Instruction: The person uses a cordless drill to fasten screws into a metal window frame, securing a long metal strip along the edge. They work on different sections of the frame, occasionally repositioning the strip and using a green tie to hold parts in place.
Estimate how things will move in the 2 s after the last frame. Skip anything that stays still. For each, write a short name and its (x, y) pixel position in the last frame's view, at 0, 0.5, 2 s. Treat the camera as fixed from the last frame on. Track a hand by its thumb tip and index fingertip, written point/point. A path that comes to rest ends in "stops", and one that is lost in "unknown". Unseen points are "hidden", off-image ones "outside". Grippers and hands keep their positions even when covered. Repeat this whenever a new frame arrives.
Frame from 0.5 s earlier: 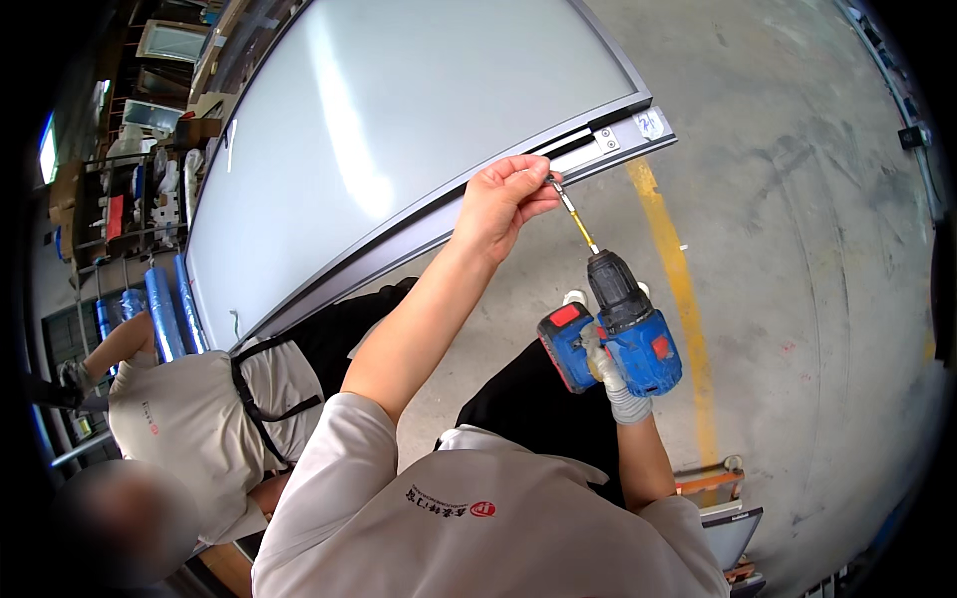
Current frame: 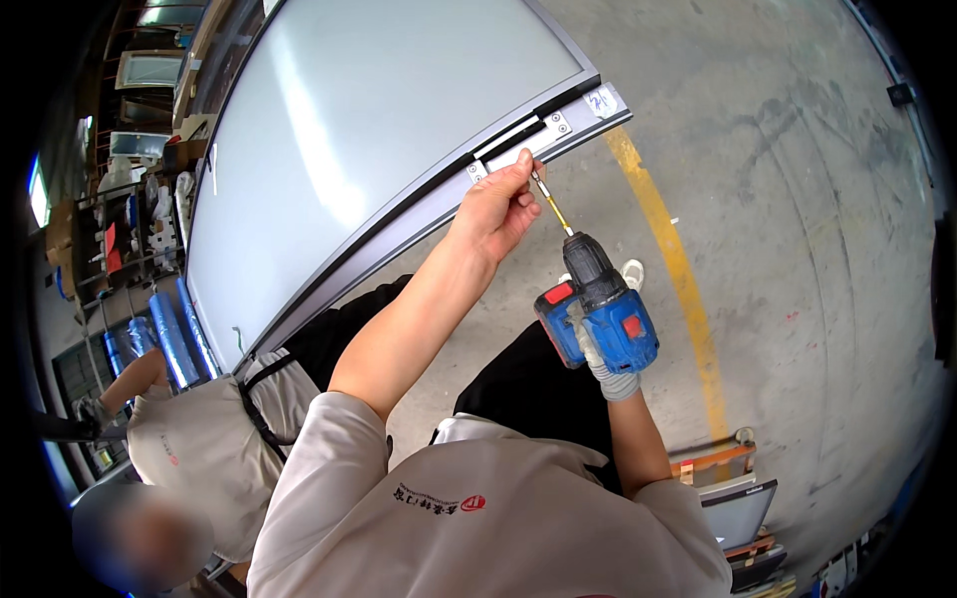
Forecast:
blue cordless drill: (609, 311) (590, 274) (590, 278)
small silver screw: (534, 172) (528, 142) (527, 147)
left hand: (526, 150)/(539, 169) (500, 141)/(521, 139) (515, 172)/(480, 134)
right hand: (643, 309)/(594, 285) (617, 278)/(582, 256) (546, 295)/(547, 275)

